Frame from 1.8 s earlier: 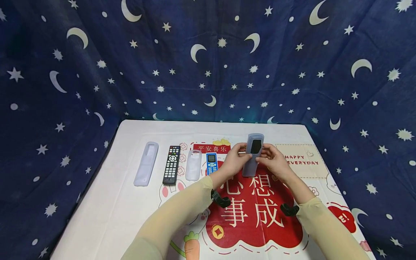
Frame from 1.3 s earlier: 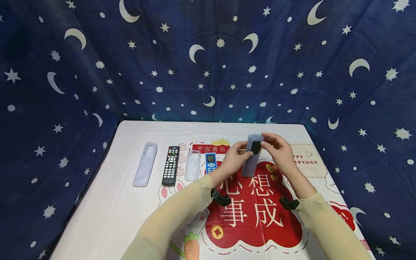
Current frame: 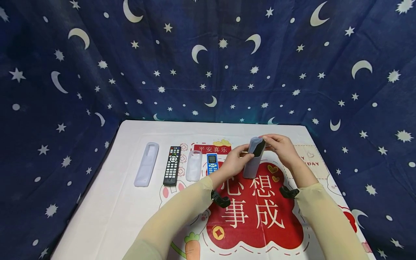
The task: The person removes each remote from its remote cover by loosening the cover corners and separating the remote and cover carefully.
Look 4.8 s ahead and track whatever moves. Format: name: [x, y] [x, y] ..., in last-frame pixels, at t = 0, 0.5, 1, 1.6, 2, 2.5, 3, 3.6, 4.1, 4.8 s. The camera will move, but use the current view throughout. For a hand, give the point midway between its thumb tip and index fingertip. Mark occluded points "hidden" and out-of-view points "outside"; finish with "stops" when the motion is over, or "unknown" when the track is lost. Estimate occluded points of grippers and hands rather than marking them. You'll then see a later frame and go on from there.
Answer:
translucent silicone remote cover: [253, 159] [253, 159] [252, 159] [253, 159] [252, 159] [252, 159] [252, 160] [252, 165] stops
left hand: [256, 150] [256, 150] [255, 150] [255, 149] [253, 146] [254, 138] [248, 140] [246, 160] [242, 151] [258, 155]

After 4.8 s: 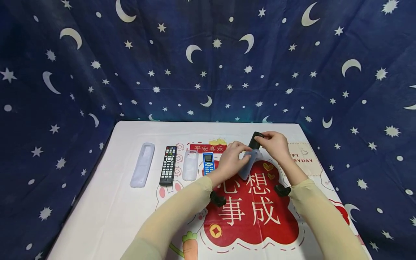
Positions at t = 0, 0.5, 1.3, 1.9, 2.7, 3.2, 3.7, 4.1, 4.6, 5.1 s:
left hand: [253, 153] [254, 151] [253, 161] [240, 152] [241, 162] [252, 158] [255, 159] [254, 166] [239, 159] [239, 165]
right hand: [260, 136] [255, 134] [252, 134] [252, 136] stops

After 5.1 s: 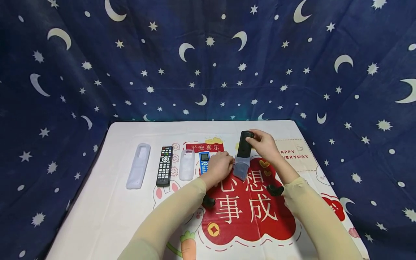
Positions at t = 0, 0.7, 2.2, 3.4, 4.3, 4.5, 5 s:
left hand: [236, 163] [236, 163] [248, 166] [248, 166] [245, 164] stops
right hand: [249, 135] [259, 127] [253, 134] [249, 132] [245, 135] stops

